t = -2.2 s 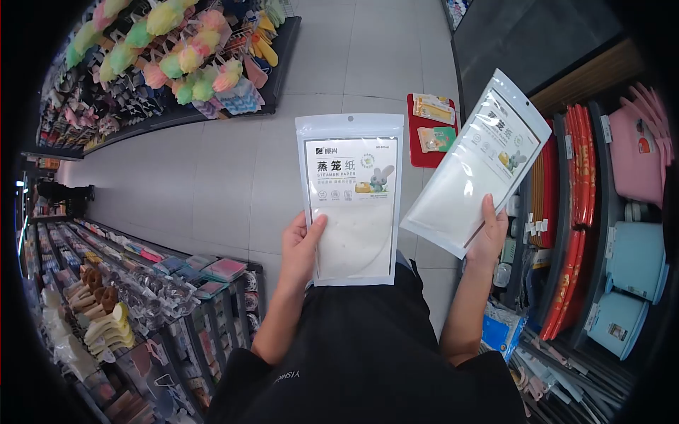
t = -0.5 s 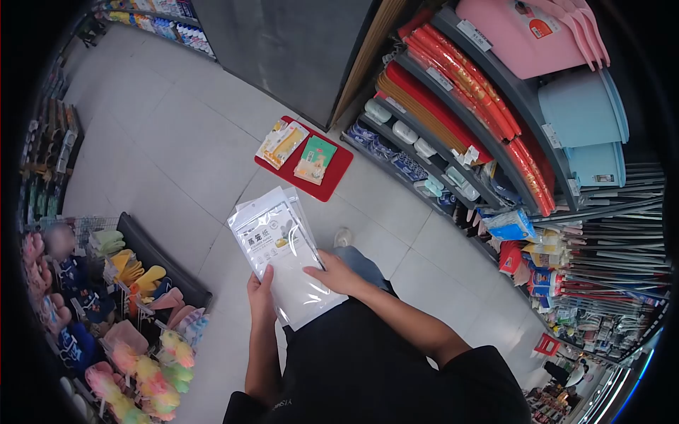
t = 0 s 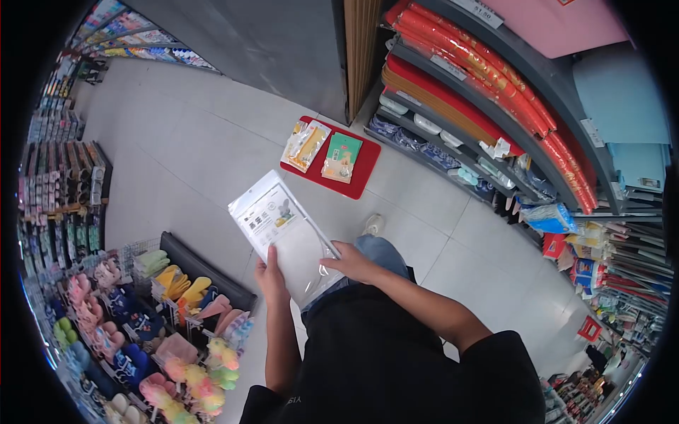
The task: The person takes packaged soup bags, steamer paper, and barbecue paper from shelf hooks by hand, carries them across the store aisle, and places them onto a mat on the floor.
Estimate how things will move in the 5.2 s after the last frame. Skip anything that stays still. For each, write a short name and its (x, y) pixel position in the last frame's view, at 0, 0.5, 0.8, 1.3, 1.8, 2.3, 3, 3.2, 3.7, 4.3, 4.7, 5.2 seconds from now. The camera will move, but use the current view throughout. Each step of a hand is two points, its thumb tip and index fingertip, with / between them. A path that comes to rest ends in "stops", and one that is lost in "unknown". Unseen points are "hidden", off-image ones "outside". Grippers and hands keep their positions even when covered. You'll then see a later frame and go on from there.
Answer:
white steamer paper pack: (289, 237) (326, 199) (352, 208) (352, 168) stops
white steamer paper pack: (286, 241) (323, 201) (351, 210) (351, 169) (357, 165) stops
left hand: (272, 248)/(277, 244) (306, 207)/(302, 206) (300, 247)/(282, 231) (300, 235)/(283, 224) (299, 230)/(283, 219) (306, 235)/(291, 224) (375, 258)/(377, 256) (357, 267)/(360, 264) (279, 317)/(281, 318) (358, 285)/(359, 283) (424, 300)/(423, 298) (486, 304)/(481, 303)
right hand: (322, 262)/(321, 248) (337, 214)/(339, 208) (351, 215)/(359, 212) (350, 174)/(354, 172) (356, 180)/(358, 181) (350, 197)/(351, 197) (426, 256)/(425, 257) (418, 276)/(416, 276) (413, 321)/(409, 322) (414, 345)/(414, 345) (449, 352)/(443, 352) (461, 363)/(457, 361)

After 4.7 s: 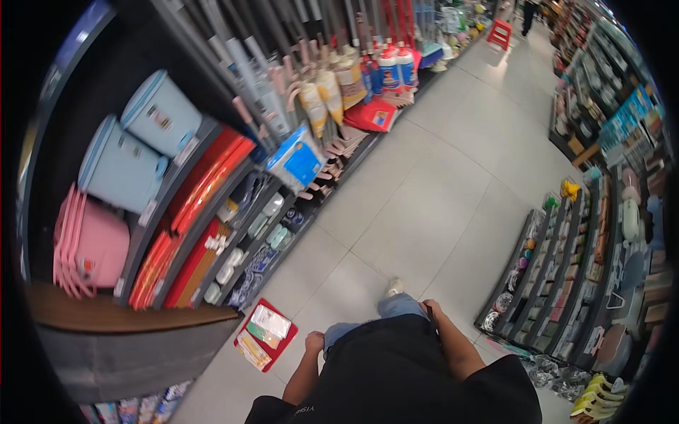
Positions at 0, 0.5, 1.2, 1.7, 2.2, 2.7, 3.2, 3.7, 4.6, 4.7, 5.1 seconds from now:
left hand: (320, 336)/(322, 335) (347, 267)/(348, 269) (364, 146)/(363, 149) (402, 115)/(402, 118) (433, 91)/(430, 95) (444, 71)/(442, 74) (468, 37)/(466, 40) (469, 49)/(468, 50) (471, 25)/(471, 27) (472, 21)/(473, 23) (480, 30)/(479, 31)
right hand: (417, 304)/(421, 308) (444, 284)/(444, 287) (468, 165)/(467, 169) (487, 163)/(485, 167) (498, 99)/(496, 101) (508, 95)/(507, 98) (514, 81)/(514, 82) (527, 71)/(525, 71) (511, 37)/(511, 39) (512, 39)/(512, 40) (517, 44)/(516, 46)

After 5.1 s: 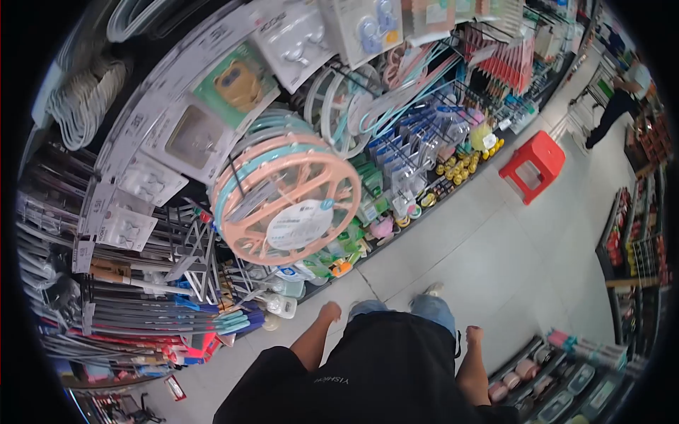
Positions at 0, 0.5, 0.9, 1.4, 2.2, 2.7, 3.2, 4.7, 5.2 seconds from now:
left hand: (337, 317)/(335, 318) (374, 307)/(369, 311) (376, 247)/(377, 249) (442, 285)/(442, 289) (479, 278)/(476, 278) (525, 284)/(524, 285) (518, 248)/(516, 250) (538, 203)/(537, 209) (540, 211)/(539, 216)
right hand: (468, 328)/(468, 327) (486, 242)/(484, 243) (469, 207)/(467, 209) (494, 176)/(495, 180) (508, 179)/(507, 180) (551, 172)/(553, 178) (552, 113)/(552, 116) (562, 45)/(562, 47) (564, 45)/(562, 45)

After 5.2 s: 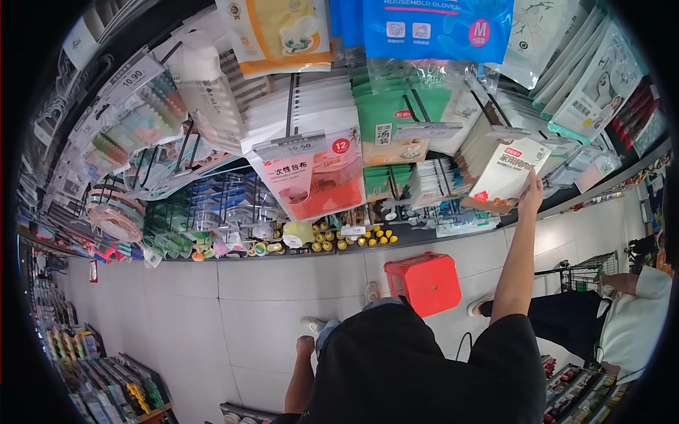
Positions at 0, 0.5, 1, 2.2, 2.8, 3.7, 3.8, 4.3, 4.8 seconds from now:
white and brown barbecue paper pack: (507, 173) (505, 164) (505, 161) (514, 209) (264, 303) (156, 299) (146, 285) (110, 279) (125, 316)
white and brown barbecue paper pack: hidden hidden hidden (501, 206) (242, 313) (163, 357) (162, 355) (137, 331) (125, 339)
left hand: (311, 338)/(311, 341) (312, 342)/(312, 345) (314, 343)/(315, 346) (308, 343)/(309, 343) (234, 333)/(249, 318) (164, 375)/(167, 367) (161, 373)/(165, 365) (133, 351)/(139, 343) (125, 347)/(129, 338)
right hand: (534, 173)/(531, 172) (531, 167)/(529, 166) (530, 166)/(528, 170) (539, 213)/(531, 203) (287, 288)/(284, 276) (159, 297)/(160, 288) (148, 287)/(149, 276) (110, 271)/(106, 280) (121, 301)/(123, 301)

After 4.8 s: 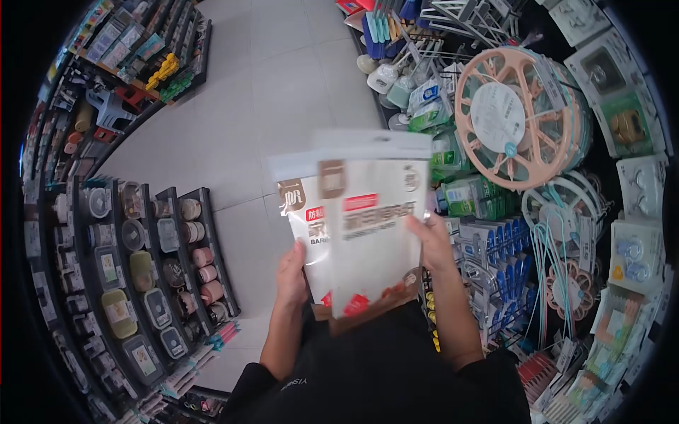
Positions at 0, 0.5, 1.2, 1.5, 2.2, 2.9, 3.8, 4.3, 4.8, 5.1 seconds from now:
white and brown barbecue paper pack: (373, 228) (264, 109) hidden hidden hidden hidden hidden hidden hidden hidden
white and brown barbecue paper pack: (313, 228) (260, 106) (215, 20) outside outside outside outside outside outside outside
left hand: (295, 242)/(320, 236) (232, 114)/(246, 121) (233, 10)/(245, 16) outside outside outside outside outside outside outside
right hand: (408, 218)/(402, 208) (276, 105)/(292, 87) (277, 1)/outside outside outside outside outside outside outside outside

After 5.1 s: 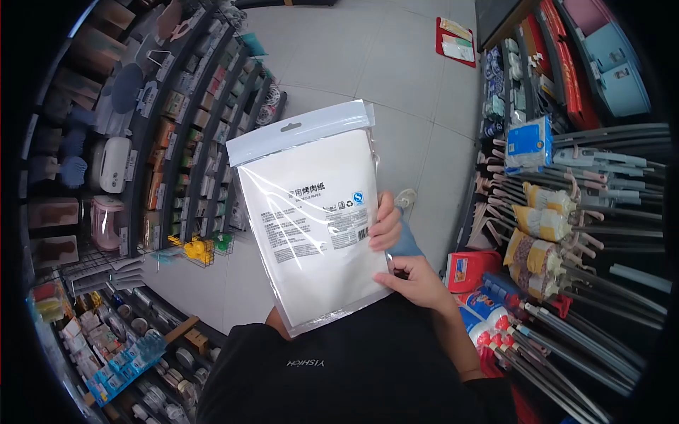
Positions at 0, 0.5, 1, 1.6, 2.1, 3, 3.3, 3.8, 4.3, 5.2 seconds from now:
white and brown barbecue paper pack: (315, 215) (395, 77) (427, 24) outside outside outside outside outside outside outside
left hand: (347, 198)/(376, 219) (449, 67)/(469, 94) (463, 25)/(479, 42) outside outside outside outside outside outside outside
right hand: (378, 276)/(394, 283) (454, 151)/(460, 164) (471, 74)/(479, 89) outside outside outside outside outside outside outside

